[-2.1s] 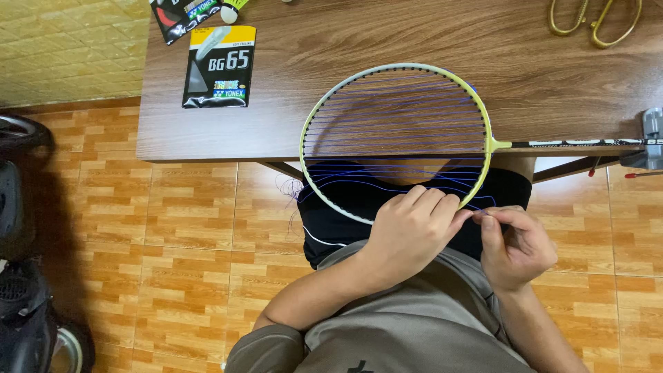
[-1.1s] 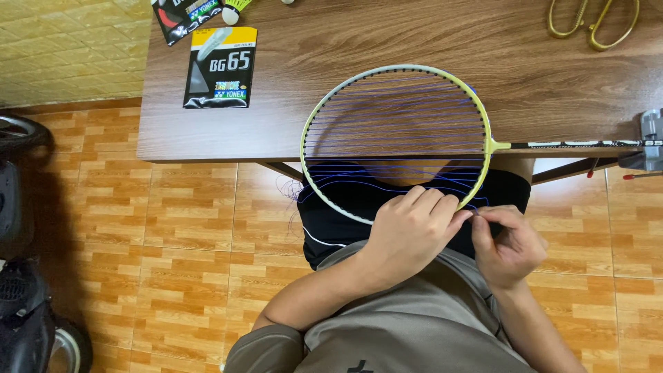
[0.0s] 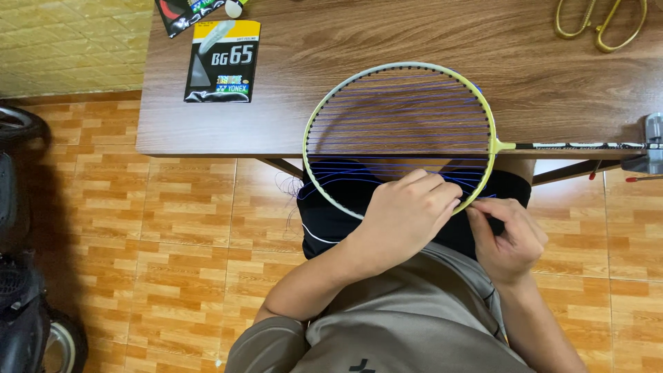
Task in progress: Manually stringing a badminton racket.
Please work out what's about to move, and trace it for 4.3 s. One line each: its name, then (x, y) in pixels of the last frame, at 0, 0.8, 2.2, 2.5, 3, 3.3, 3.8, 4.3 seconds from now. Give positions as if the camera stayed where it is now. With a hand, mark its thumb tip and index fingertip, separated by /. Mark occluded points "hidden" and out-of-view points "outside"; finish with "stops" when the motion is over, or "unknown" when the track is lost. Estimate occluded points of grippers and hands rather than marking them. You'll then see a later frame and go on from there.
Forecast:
blue badminton string: (394, 166) (397, 168) (402, 155) (404, 155) (407, 155) (400, 172) (408, 179) (408, 179)
left hand: (457, 208)/(453, 201) (328, 204)/(323, 201) (332, 199)/(345, 190) (331, 199)/(344, 190) (330, 202)/(333, 196) (318, 203)/(326, 202) (315, 198)/(322, 191) (314, 197)/(322, 194)
right hand: (470, 203)/(479, 203) (352, 212)/(351, 203) (350, 194)/(352, 189) (349, 195)/(349, 188) (341, 198)/(340, 191) (349, 223)/(349, 209) (494, 199)/(493, 205) (511, 205)/(506, 208)

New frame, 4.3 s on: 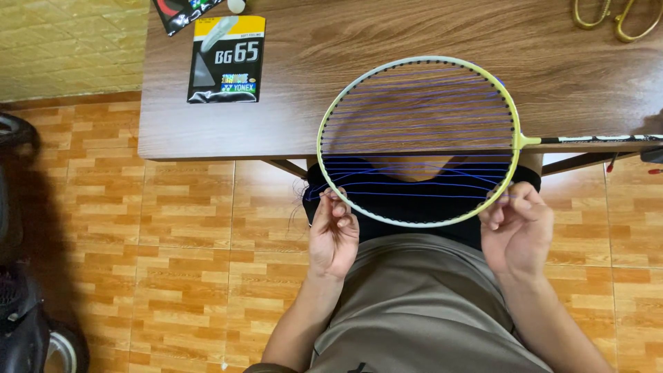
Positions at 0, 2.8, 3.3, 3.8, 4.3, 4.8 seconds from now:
left hand: (320, 197)/(329, 193) (337, 206)/(343, 203) (333, 205)/(339, 202) (336, 205)/(344, 206) stops
right hand: (521, 200)/(516, 203) (505, 204)/(502, 196) unknown

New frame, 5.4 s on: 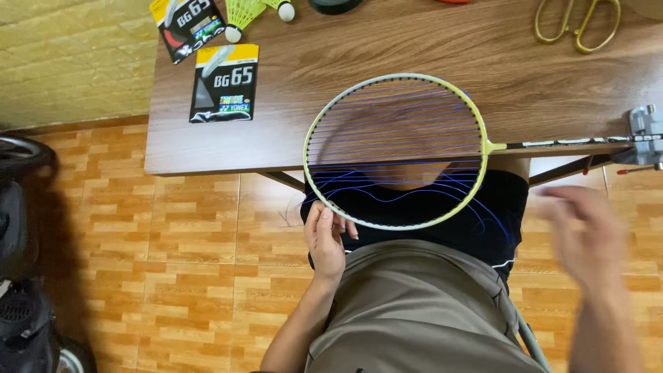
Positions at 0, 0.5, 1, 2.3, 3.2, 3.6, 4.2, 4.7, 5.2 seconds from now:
left hand: (327, 209)/(336, 219) (325, 207)/(335, 219) (323, 206)/(332, 217) (327, 207)/(333, 220) (323, 205)/(333, 221) (312, 204)/(319, 221) (106, 256)/(118, 264) (315, 201)/(321, 218) (81, 296)/(78, 288)
right hand: (553, 208)/(551, 200) (635, 232)/(628, 242) (657, 297)/(652, 298) outside (487, 196)/(479, 204) (519, 179)/(508, 194) (522, 169)/(511, 187) (517, 170)/(508, 187) (519, 165)/(511, 184)

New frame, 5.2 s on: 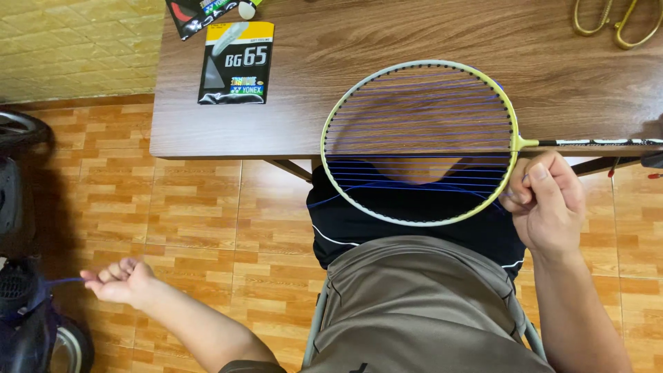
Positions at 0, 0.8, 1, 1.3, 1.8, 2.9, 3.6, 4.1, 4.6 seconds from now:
left hand: (82, 282)/(79, 274) (343, 198)/(340, 201) (234, 186)/(233, 198) (94, 258)/(102, 258) (333, 195)/(337, 192) (250, 191)/(261, 190) (235, 192)/(254, 198) (113, 214)/(113, 230) (279, 197)/(290, 209)

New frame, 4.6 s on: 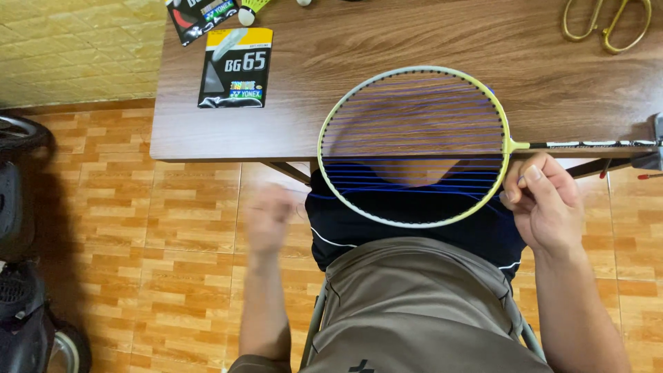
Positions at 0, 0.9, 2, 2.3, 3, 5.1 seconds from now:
left hand: (278, 196)/(288, 208) (345, 207)/(350, 204) (165, 261)/(167, 262) (297, 188)/(305, 185) (262, 184)/(269, 199) (195, 183)/(207, 200)
right hand: (534, 169)/(526, 187) (539, 170)/(530, 185) (541, 166)/(532, 181) (539, 167)/(528, 183) (551, 191)/(536, 203) (434, 318)/(434, 306)

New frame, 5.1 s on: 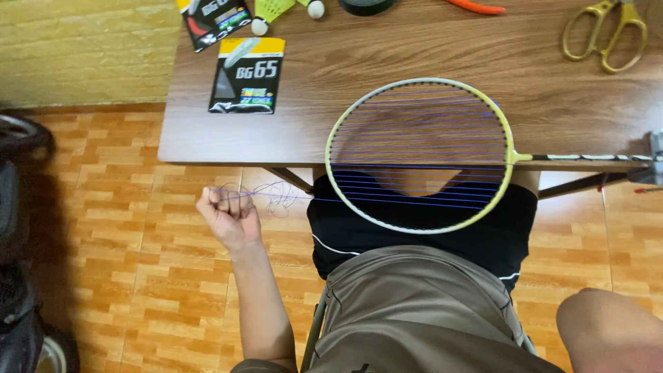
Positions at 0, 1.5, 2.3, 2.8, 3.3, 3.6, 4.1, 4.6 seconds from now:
blue badminton string: (416, 188) (389, 186) (422, 190) (414, 187) (370, 186) (431, 183) (428, 182) (424, 182)
left hand: (203, 188)/(215, 204) (208, 188)/(216, 203) (198, 188)/(209, 203) (200, 193)/(210, 208) (204, 195)/(214, 212) (239, 200)/(244, 212) (274, 214)/(276, 217) (351, 255)/(360, 252)
right hand: (448, 317)/(450, 305) (400, 207)/(408, 196) (520, 211)/(521, 201) (431, 212)/(434, 203) (378, 209)/(377, 197) (359, 276)/(356, 268) (336, 197)/(326, 203) (340, 219)/(330, 195)

